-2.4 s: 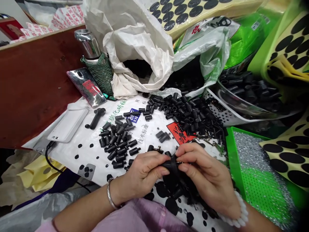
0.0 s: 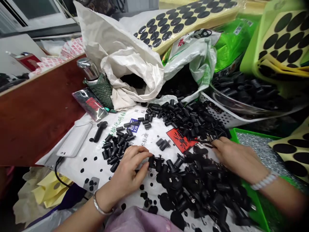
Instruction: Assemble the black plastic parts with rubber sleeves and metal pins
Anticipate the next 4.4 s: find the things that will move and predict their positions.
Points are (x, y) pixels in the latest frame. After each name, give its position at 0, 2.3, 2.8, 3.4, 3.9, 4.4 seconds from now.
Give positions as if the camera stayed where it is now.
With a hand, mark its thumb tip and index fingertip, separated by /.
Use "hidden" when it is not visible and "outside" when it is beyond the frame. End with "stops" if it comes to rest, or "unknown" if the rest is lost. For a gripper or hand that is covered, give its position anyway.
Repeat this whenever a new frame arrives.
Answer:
black plastic disc: hidden (161, 124) (146, 125) (165, 161) (169, 161) (170, 160)
metal pin: hidden hidden (222, 161) (178, 161) (173, 163) hidden
left hand: (145, 162)/(153, 155) (167, 127)/(164, 118) (157, 126)/(153, 122) (167, 161)/(170, 148) (172, 162)/(175, 150) (167, 160)/(171, 151)

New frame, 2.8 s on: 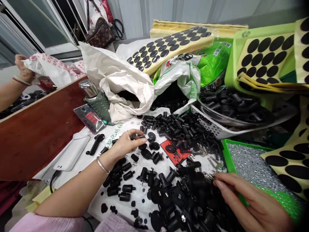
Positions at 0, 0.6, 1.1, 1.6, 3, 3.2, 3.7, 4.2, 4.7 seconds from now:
black plastic disc: (138, 138) (153, 175) (156, 176) (156, 174) (167, 176) (169, 174) (156, 178) (148, 180) (149, 183)
metal pin: (209, 176) (164, 175) (160, 177) hidden (161, 170) (163, 169) (151, 173) (144, 173) hidden
black cylindrical sleeve: hidden hidden hidden hidden hidden (114, 163) (129, 161) (139, 173) (143, 178)
left hand: (148, 139)/(146, 135) (153, 175)/(159, 162) (158, 177)/(163, 164) (154, 174)/(158, 165) (129, 169)/(131, 158) (119, 165)/(119, 157) (128, 167)/(128, 157) (138, 176)/(144, 168) (138, 181)/(147, 170)
right hand: (221, 189)/(215, 178) (174, 181)/(169, 178) (168, 186)/(166, 185) (164, 183)/(159, 178) (173, 181)/(171, 176) (174, 179)/(172, 173) (165, 181)/(161, 176) (155, 184)/(152, 179) (157, 192)/(151, 184)

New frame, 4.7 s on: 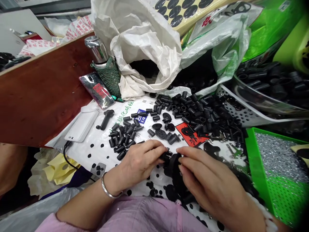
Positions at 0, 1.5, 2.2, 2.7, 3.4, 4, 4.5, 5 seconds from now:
black cylindrical sleeve: (165, 157) (166, 158) (167, 164) (169, 159) hidden hidden hidden hidden
metal pin: hidden hidden hidden hidden hidden hidden (224, 136) (234, 135)
left hand: (159, 158)/(170, 149) (170, 164)/(174, 160) (168, 166)/(173, 159) (165, 163)/(174, 154) (177, 161)/(184, 152) (160, 133)/(162, 125) (186, 133)/(184, 127) (205, 123)/(202, 119)
right hand: (185, 171)/(178, 163) (184, 167)/(173, 150) (174, 173)/(176, 158) (173, 167)/(175, 155) (243, 142)/(242, 147) (231, 148)/(231, 153) (230, 142)/(228, 141) (240, 139)/(237, 129)

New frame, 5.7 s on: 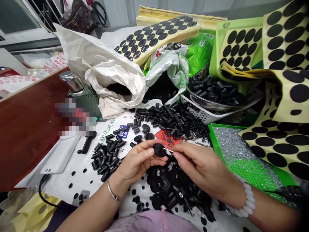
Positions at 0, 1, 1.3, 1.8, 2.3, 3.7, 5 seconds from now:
black plastic disc: (159, 150) (161, 151) (162, 154) (163, 163) (161, 165) (160, 168) (176, 160)
metal pin: (168, 150) (166, 152) (168, 157) (167, 161) hidden (165, 166) (171, 158)
left hand: (155, 150)/(162, 142) (159, 156)/(162, 145) (161, 160)/(163, 146) (161, 174)/(165, 155) (160, 177)/(163, 159) (160, 181)/(162, 161) (123, 158)/(125, 154)
right hand: (178, 154)/(171, 153) (171, 159)/(164, 155) (173, 160)/(167, 158) (168, 162)/(170, 171) (165, 164)/(169, 175) (170, 170)/(166, 168) (184, 167)/(181, 164)

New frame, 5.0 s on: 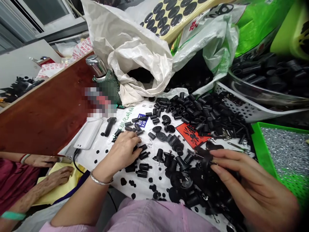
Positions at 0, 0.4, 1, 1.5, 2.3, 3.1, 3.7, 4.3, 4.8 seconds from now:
black plastic disc: (207, 159) (198, 159) (180, 158) (183, 157) (184, 159) (176, 168) (179, 175) (185, 172) (180, 164)
metal pin: (199, 156) (193, 154) (185, 159) (189, 158) (190, 160) (181, 168) (186, 170) (190, 171) (186, 164)
black cylindrical sleeve: hidden (144, 143) (147, 138) (152, 136) (154, 144) (168, 166) (171, 173) (176, 171) (172, 162)
left hand: (142, 147)/(144, 142) (142, 146)/(145, 140) (142, 142)/(146, 143) (148, 143)/(150, 142) (153, 149)/(159, 142) (168, 170)/(177, 160) (175, 175)/(179, 175) (177, 176)/(182, 173) (173, 164)/(179, 160)
right hand: (217, 170)/(213, 165) (207, 166)/(203, 161) (190, 163)/(186, 160) (193, 163)/(189, 160) (195, 165)/(191, 160) (187, 173)/(180, 170) (190, 175)/(182, 175) (196, 176)/(187, 176) (186, 179)/(180, 153)

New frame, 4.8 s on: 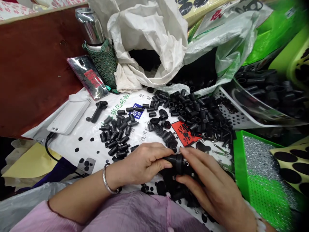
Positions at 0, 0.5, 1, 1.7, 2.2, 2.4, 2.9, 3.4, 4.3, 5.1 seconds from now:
black plastic disc: (179, 164) (176, 164) (174, 168) (172, 169) (176, 159) (178, 153) (175, 171) (174, 152) (175, 161) (177, 153)
metal pin: (186, 164) hidden hidden hidden (183, 160) (184, 154) (182, 153) (181, 153) hidden hidden
black cylindrical sleeve: (170, 160) (169, 163) (166, 167) (163, 166) (169, 156) (171, 152) (165, 168) (166, 151) (167, 159) (168, 151)
left hand: (172, 163)/(177, 159) (168, 164)/(169, 159) (168, 172)/(169, 170) (168, 172)/(171, 170) (167, 159)/(174, 150) (169, 156)/(174, 146) (171, 176)/(170, 173) (168, 156)/(173, 149) (172, 165)/(176, 159) (174, 158)/(174, 161)
right hand: (182, 178)/(182, 152) (180, 172)/(175, 151) (179, 177)/(171, 158) (178, 178)/(169, 156) (177, 171)/(177, 145) (179, 164)/(177, 139) (176, 180)/(171, 154) (173, 164)/(174, 139) (184, 162)/(179, 164) (177, 165)/(175, 140)

